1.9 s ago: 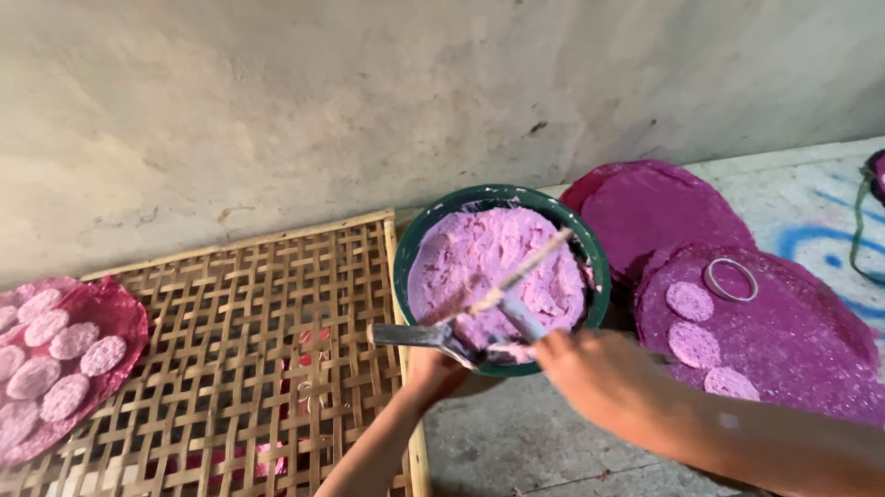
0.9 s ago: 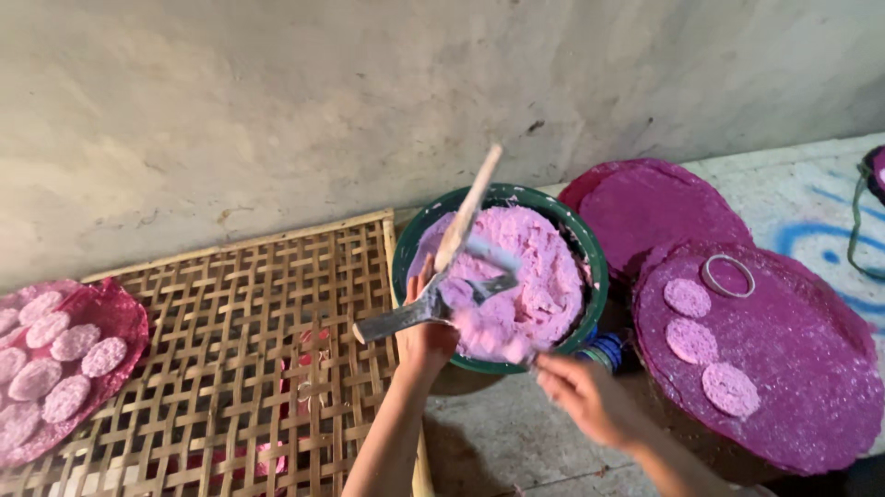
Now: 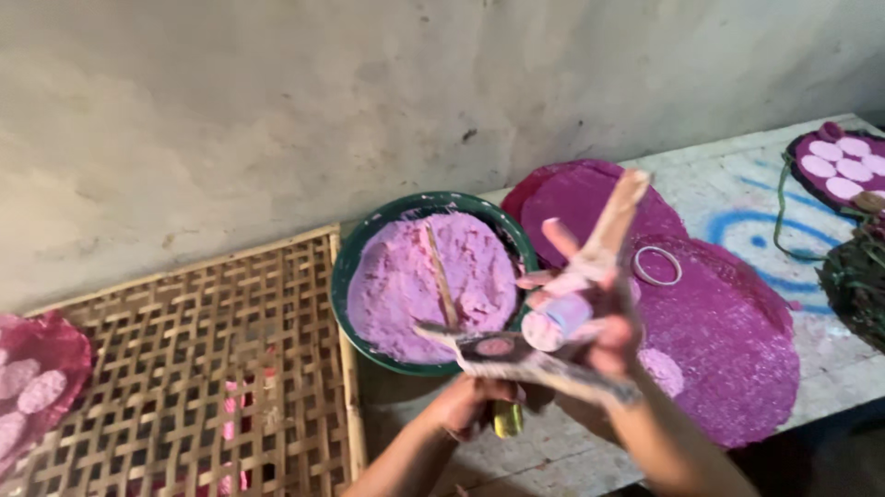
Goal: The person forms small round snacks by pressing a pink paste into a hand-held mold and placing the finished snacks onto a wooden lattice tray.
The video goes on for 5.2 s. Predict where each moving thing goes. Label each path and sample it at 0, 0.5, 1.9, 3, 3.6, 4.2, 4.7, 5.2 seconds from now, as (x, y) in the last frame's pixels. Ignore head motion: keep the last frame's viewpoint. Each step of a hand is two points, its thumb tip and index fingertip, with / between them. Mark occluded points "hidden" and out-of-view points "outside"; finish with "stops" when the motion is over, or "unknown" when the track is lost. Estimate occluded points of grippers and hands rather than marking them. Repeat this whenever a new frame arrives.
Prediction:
wooden hand press with brass barrel: (532, 345) (684, 384) (778, 316) (685, 331) (644, 294) (650, 282) (660, 289) (645, 286)
round purple plastic sheet with snacks: (705, 338) (705, 338) (683, 321) (698, 310) stops
left hand: (517, 387)/(525, 372) (676, 408)/(674, 399) (609, 358)/(597, 308) (594, 251)/(620, 237) (536, 246)/(547, 247) (544, 237)/(562, 240) (549, 245)/(572, 243) (547, 225)/(573, 226)
right hand: (613, 281)/(576, 222) (731, 396)/(773, 359) (812, 377)/(751, 348) (748, 347)/(711, 397) (688, 297)/(709, 350) (688, 291)/(711, 323) (697, 299)/(718, 340) (684, 301)/(687, 331)

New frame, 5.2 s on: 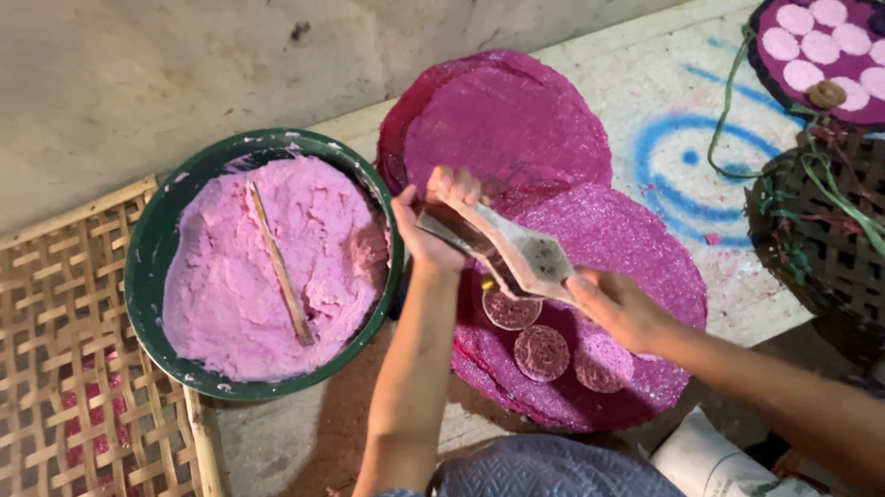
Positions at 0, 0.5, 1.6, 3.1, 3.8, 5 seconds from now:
wooden hand press with brass barrel: (532, 265) (650, 251) (533, 223) (552, 209) (641, 207) (751, 278)
ring mold: (512, 301) (519, 297) (525, 253) (525, 253) (532, 243) (562, 228)
left hand: (412, 188)/(445, 188) (522, 330)/(518, 257) (402, 168)/(436, 173) (436, 151)/(464, 159) (511, 251)/(511, 220) (578, 262)/(552, 183)
right hand: (577, 279)/(580, 307) (719, 297)/(640, 310) (576, 221)/(600, 268) (590, 211)/(599, 244) (686, 241)/(644, 265) (777, 338)/(702, 319)

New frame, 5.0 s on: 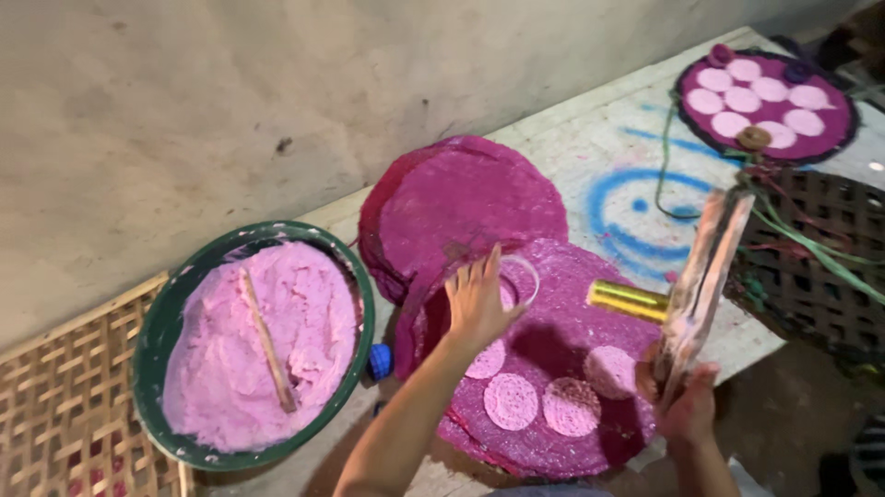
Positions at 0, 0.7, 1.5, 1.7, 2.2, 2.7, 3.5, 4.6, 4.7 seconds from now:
wooden hand press with brass barrel: (684, 306) (580, 344) (366, 413) (360, 424) (367, 425) (360, 416) (367, 416) outside outside
left hand: (529, 312)/(494, 244) (571, 457)/(561, 410) outside outside outside outside outside outside outside
right hand: (719, 361)/(653, 352) (621, 375)/(587, 445) (419, 438)/outside (409, 456)/outside (409, 464)/outside (404, 448)/outside (411, 454)/outside outside outside

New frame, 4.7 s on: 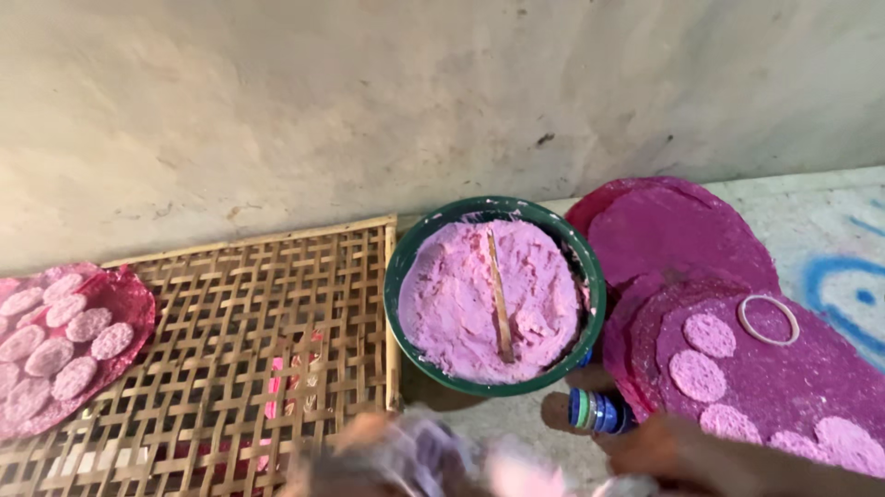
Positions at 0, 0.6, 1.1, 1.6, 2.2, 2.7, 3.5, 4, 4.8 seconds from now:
wooden hand press with brass barrel: (449, 463) (475, 369) (450, 367) (380, 315) (384, 281) (377, 280) (474, 320) (473, 306) (492, 316)
wooden spatula stick: (499, 297) (499, 297) (499, 297) (499, 297) (522, 240) (470, 289) (531, 323) (530, 326) (567, 339)
left hand: (427, 459)/(443, 448) (467, 413)/(489, 392) (460, 411)/(461, 377) (408, 347)/(401, 334) (412, 305)/(410, 299) (402, 295)/(405, 291) (487, 355)/(473, 290) (478, 326)/(453, 280) (488, 315)/(474, 267)
right hand: (639, 477)/(617, 467) (529, 302)/(510, 286) (567, 342)/(522, 351) (519, 296)/(518, 280) (550, 245)/(540, 240) (480, 296)/(465, 291) (565, 330)/(542, 316) (556, 361)/(539, 327) (588, 351)/(570, 346)

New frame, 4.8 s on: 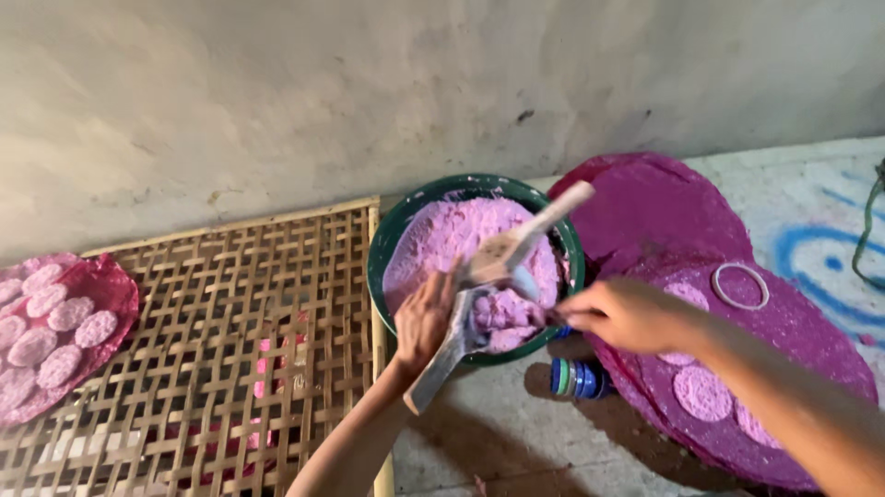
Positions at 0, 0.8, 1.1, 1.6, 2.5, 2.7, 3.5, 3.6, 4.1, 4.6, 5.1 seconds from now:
wooden hand press with brass barrel: (473, 297) (464, 333) (476, 325) (452, 300) (391, 252) (525, 307) (765, 455) (791, 444) outside (880, 415) (874, 401)
wooden spatula stick: (546, 315) (495, 311) (503, 337) (501, 301) (544, 305) (534, 305) (498, 307) stops
ring mold: (740, 286) (740, 286) (740, 286) (740, 286) (740, 286) (740, 286) (740, 286) (740, 286) (740, 286) (673, 310) (658, 321)
round purple plastic sheet with snacks: (761, 362) (761, 362) (761, 362) (761, 362) (761, 362) (761, 362) (761, 362) (761, 362) (755, 381) (731, 378) (735, 366)
left hand: (469, 296)/(454, 248) (495, 347)/(484, 319) (501, 342)/(485, 295) (460, 317)/(430, 269) (422, 286)/(415, 268) (499, 361)/(518, 347) (756, 469)/(729, 440) (789, 462)/(768, 433) (701, 303)/(698, 287) (589, 347)/(570, 331) (626, 358)/(582, 320)
right hand: (566, 325)/(549, 322) (547, 324)/(531, 302) (548, 352)/(545, 339) (537, 346)/(522, 322) (548, 305)/(537, 285) (590, 276)/(571, 220) (841, 487)/outside (852, 468)/outside outside/(856, 411) outside/(839, 438) (869, 494)/(843, 428)

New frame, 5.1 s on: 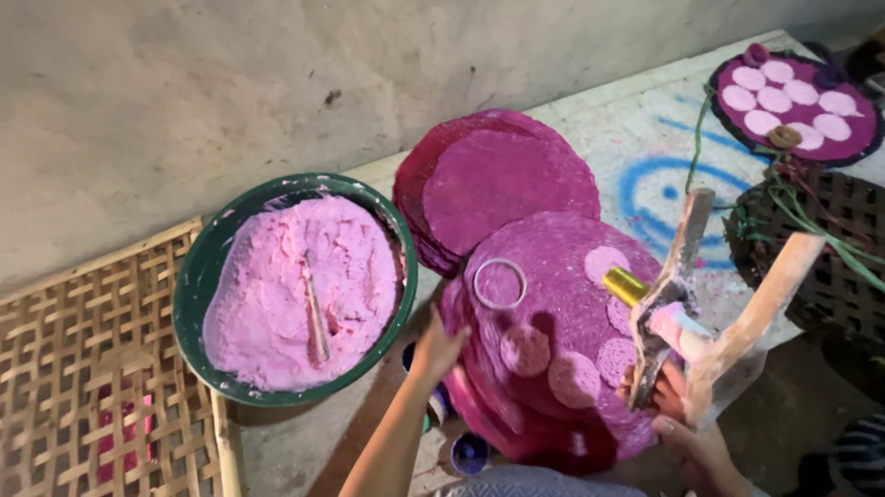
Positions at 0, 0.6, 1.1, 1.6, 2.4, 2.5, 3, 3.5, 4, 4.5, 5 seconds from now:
wooden hand press with brass barrel: (671, 331) (672, 333) (636, 323) (547, 329) (507, 302) (518, 302) (502, 293) (513, 288) (549, 293) (727, 320) (688, 345)
ring mold: (499, 283) (488, 313) (495, 316) (491, 323) (491, 323) (491, 323) (491, 323) (491, 323) (491, 323) (530, 300) (572, 328)
left hand: (471, 329)/(430, 297) (493, 344)/(494, 333) (500, 344)/(501, 332) (433, 282)/(452, 250) (409, 254)/(418, 246) (421, 254)/(429, 245) (406, 234)/(420, 234) (415, 234)/(433, 228) (451, 259)/(461, 231) (534, 337)/(523, 265) (588, 304)/(578, 257)
right hand: (658, 426)/(653, 358) (659, 426)/(646, 358) (640, 410)/(620, 354) (610, 344)/(600, 385) (554, 303)/(562, 355) (558, 302)/(574, 356) (541, 306)/(546, 339) (554, 294)/(566, 333) (611, 320)/(582, 344) (796, 382)/(727, 348) (761, 401)/(691, 396)

